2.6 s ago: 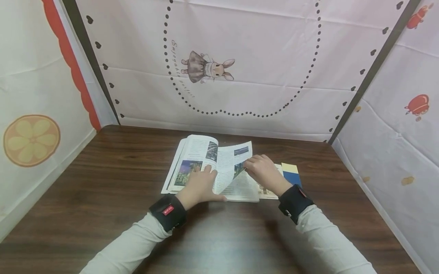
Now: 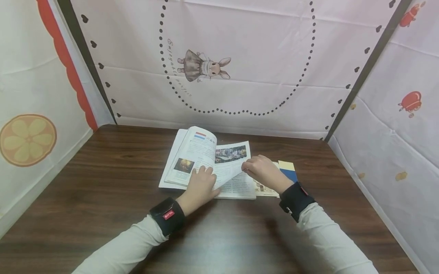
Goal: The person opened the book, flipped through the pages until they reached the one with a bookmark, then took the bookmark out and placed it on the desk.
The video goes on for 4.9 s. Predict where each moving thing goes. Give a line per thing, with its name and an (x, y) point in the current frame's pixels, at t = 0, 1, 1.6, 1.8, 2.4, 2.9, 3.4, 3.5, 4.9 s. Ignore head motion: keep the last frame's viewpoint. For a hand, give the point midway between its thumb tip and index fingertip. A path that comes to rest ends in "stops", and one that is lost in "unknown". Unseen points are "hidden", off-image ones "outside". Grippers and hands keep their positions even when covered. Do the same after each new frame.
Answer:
left hand: (208, 185) (180, 157) (199, 179) (198, 178) (208, 187) (208, 183) (205, 176) (203, 174) (206, 185)
right hand: (234, 171) (236, 181) (235, 192) (235, 192) (237, 182) (232, 171) (237, 175) (237, 184) (237, 189)

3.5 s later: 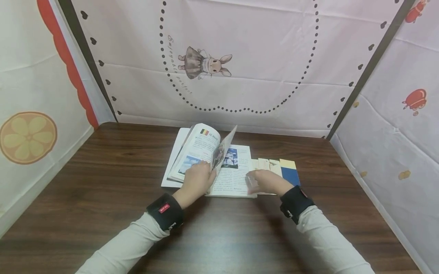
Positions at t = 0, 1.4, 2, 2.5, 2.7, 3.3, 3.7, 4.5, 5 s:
left hand: (204, 172) (207, 183) (210, 186) (207, 179) (207, 174) (197, 165) (182, 154) (196, 172) (197, 183)
right hand: (238, 183) (238, 188) (229, 168) (224, 160) (228, 158) (234, 183) (233, 186) (228, 174) (219, 163)

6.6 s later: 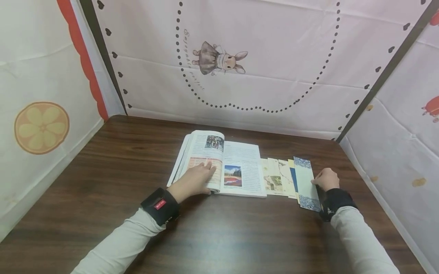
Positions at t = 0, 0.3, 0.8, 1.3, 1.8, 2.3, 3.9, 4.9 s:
right hand: (305, 182) (282, 171) (243, 184) (243, 185) (245, 185) (238, 170) (244, 185) (247, 169)

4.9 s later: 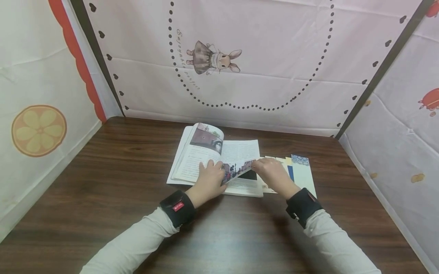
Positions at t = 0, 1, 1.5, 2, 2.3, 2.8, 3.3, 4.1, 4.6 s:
left hand: (216, 181) (206, 164) (185, 153) (202, 175) (214, 183) (218, 183) (213, 176) (190, 161) (197, 167)
right hand: (243, 168) (240, 189) (240, 190) (239, 189) (243, 184) (243, 176) (242, 164) (239, 189) (239, 188)

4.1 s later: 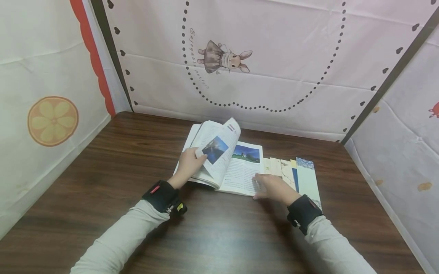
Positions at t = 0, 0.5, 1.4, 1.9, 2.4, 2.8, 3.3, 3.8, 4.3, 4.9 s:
left hand: (197, 157) (204, 164) (216, 178) (222, 181) (219, 171) (210, 169) (192, 158) (209, 172) (212, 181) (219, 182)
right hand: (244, 188) (244, 187) (250, 183) (246, 171) (249, 167) (247, 185) (248, 188) (247, 188) (249, 183) (240, 164)

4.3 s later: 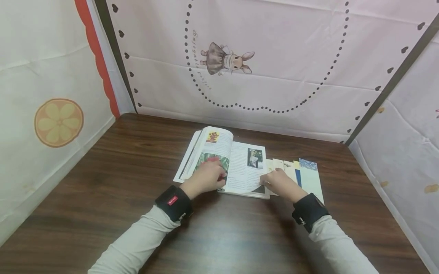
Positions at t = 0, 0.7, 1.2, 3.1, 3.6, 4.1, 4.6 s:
yellow bookmark with gray patterned ends: hidden (239, 174) (239, 174) hidden (312, 177) (312, 184) (313, 182)
right hand: (252, 184) (242, 164) (247, 171) unknown

